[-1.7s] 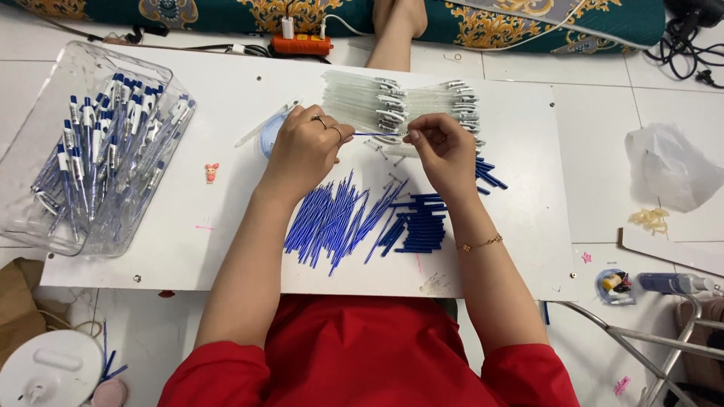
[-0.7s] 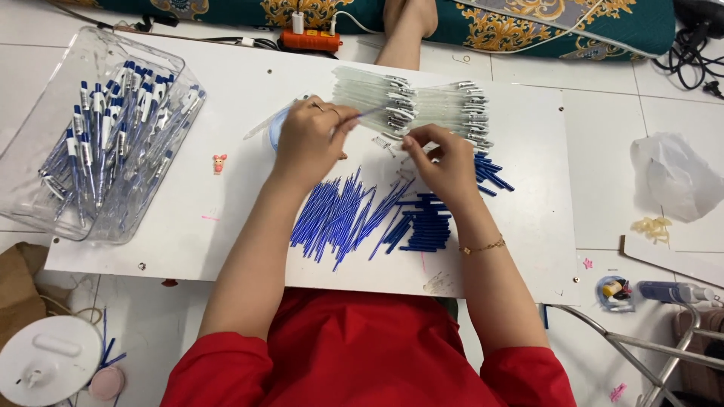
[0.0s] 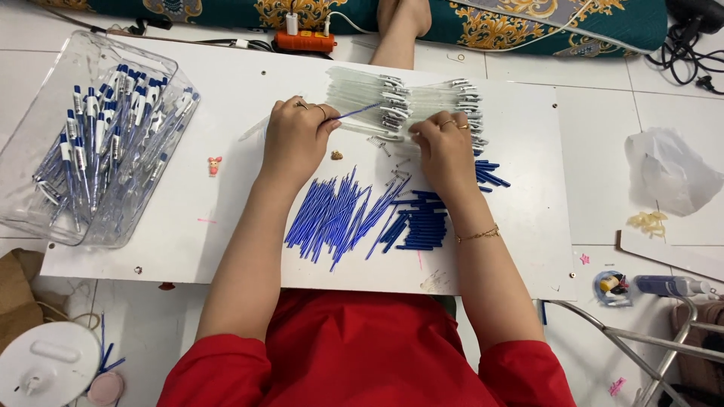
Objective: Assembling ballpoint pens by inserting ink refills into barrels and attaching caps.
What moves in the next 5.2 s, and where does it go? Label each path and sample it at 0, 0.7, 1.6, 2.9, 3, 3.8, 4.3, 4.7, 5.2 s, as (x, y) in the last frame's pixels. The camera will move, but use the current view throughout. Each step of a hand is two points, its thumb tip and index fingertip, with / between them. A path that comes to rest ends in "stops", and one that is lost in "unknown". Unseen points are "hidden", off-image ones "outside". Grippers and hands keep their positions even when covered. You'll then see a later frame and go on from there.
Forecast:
blue ink refill: (345, 115) (362, 120) (386, 137) hidden hidden hidden hidden hidden hidden
clear pen barrel with white clip: hidden (451, 109) (401, 131) hidden hidden hidden hidden hidden hidden
clear pen barrel with white clip: (371, 132) (371, 132) (371, 132) (371, 132) (371, 132) (371, 132) (371, 132) (388, 141) (367, 123)
left hand: (335, 120)/(336, 117) (352, 126)/(351, 124) (359, 113)/(368, 85) (190, 73)/(183, 40) (279, 96)/(280, 77) (282, 117)/(277, 116) (317, 105)/(321, 100) (361, 134)/(360, 127) (348, 118)/(345, 114)
right hand: (419, 134)/(414, 130) (490, 101)/(482, 101) (433, 119)/(430, 113) (417, 136)/(417, 131) (407, 142)/(402, 131) (393, 146)/(387, 137) (396, 146)/(390, 131) (408, 146)/(408, 136) (403, 152)/(400, 151)

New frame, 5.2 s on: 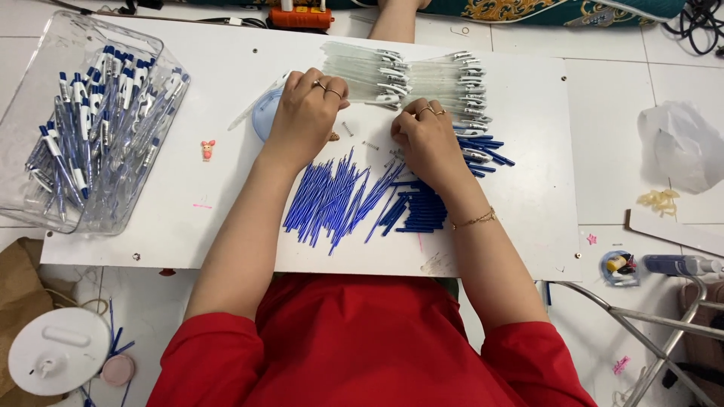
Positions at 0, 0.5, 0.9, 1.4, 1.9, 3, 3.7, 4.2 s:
blue ink refill: hidden hidden hidden hidden hidden (387, 164) (454, 90) (448, 93)
right hand: (403, 133)/(399, 132) (413, 112)/(410, 106) (414, 111)/(410, 107) (412, 111)/(411, 108) (411, 111)/(410, 106) (390, 171)/(384, 164) (452, 85)/(455, 85) (442, 90)/(446, 89)

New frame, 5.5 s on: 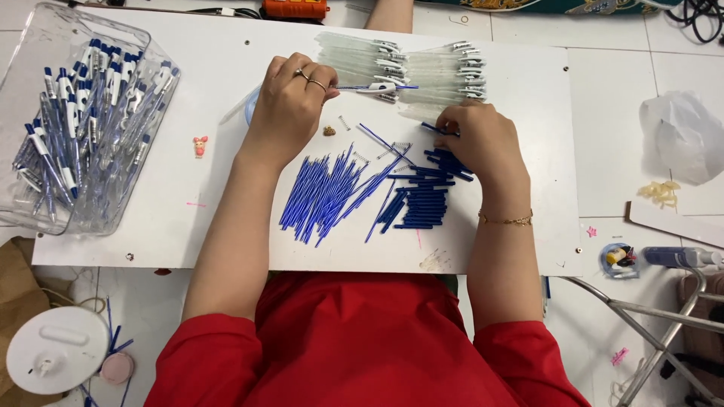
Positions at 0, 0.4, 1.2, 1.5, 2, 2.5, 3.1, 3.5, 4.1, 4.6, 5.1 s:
clear pen barrel with white clip: (353, 88) (354, 90) (355, 92) (355, 93) (357, 97) (366, 108) (373, 121) (308, 75) hidden hidden hidden
blue ink refill: (371, 87) (371, 90) (374, 92) (374, 94) (375, 98) (369, 108) (373, 121) (308, 75) hidden hidden hidden
dark blue pen cap: (438, 130) (432, 137) (437, 99) (434, 95) (431, 99) (408, 110) (406, 122) hidden hidden hidden hidden
left hand: (336, 81)/(332, 81) (337, 83)/(333, 83) (339, 84)/(334, 85) (339, 86)/(335, 86) (341, 90)/(337, 88) (347, 101)/(349, 101) (367, 118)/(367, 123) (314, 72)/(322, 72) (105, 53)/(81, 25) (349, 128)/(347, 119) (344, 111)/(340, 111)
right hand: (444, 145)/(441, 130) (436, 138)/(434, 134) (431, 102)/(427, 95) (432, 95)/(424, 88) (424, 99)/(418, 93) (407, 110)/(406, 104) (400, 119)/(389, 100) (435, 105)/(426, 68) (410, 125)/(407, 120) (417, 131)/(417, 122) (456, 79)/(451, 78)

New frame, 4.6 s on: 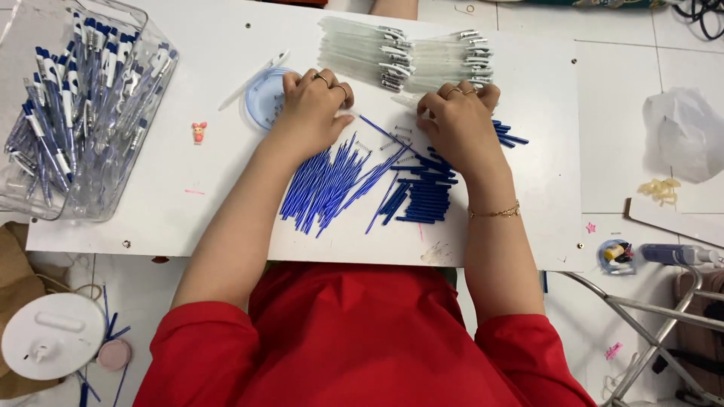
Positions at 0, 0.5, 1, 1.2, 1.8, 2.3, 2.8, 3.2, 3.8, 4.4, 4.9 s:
small metal spring: (348, 116) (350, 118) (364, 104) (368, 100) (367, 95) (367, 93) hidden hidden hidden hidden hidden
clear pen barrel with white clip: hidden hidden (423, 89) (422, 86) (419, 85) (421, 82) (410, 83) (406, 83) (321, 98) (327, 149) (323, 152)
blue ink refill: (388, 135) (388, 135) (388, 135) (388, 135) (388, 135) (388, 135) (388, 135) (388, 135) (386, 138) (422, 88) (394, 126)
left hand: (350, 118)/(348, 109) (346, 100)/(341, 100) (354, 98)/(355, 101) (363, 95)/(363, 99) (361, 90)/(360, 94) (357, 89)/(357, 93) (361, 87)/(354, 82) (374, 99)/(375, 75) (303, 45)/(326, 68) (371, 110)/(370, 134) (370, 119)/(367, 144)
right hand: (420, 123)/(421, 113) (463, 69)/(459, 68) (452, 79)/(453, 75) (453, 79)/(450, 76) (452, 80)/(448, 77) (454, 80)/(451, 77) (441, 81)/(440, 79) (442, 79)/(434, 76) (377, 149)/(392, 134) (434, 79)/(425, 86) (394, 122)/(385, 125)

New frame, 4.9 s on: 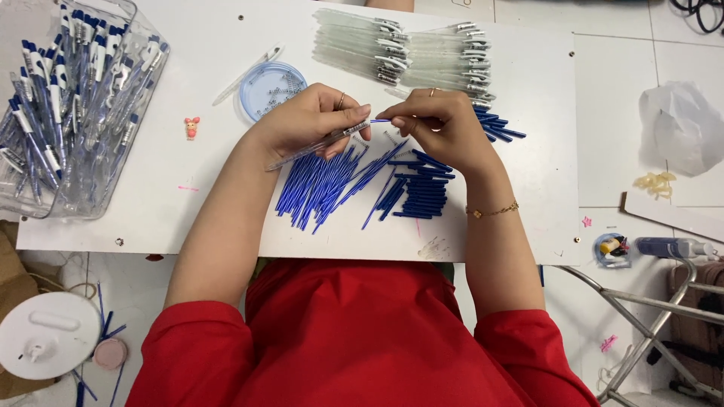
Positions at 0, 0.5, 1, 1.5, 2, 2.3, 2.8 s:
blue ink refill: (394, 119) (426, 87) (415, 82) (409, 85) (375, 107) (356, 118) (343, 122)
left hand: (369, 110)/(366, 137) (367, 102)/(365, 126) (364, 99)/(364, 122) stops
right hand: (394, 114)/(384, 117) (420, 79)/(427, 79) (438, 68)/(431, 73) (429, 71)/(422, 74) (392, 93)/(383, 98) (400, 91)/(373, 109) (413, 144)/(397, 129)

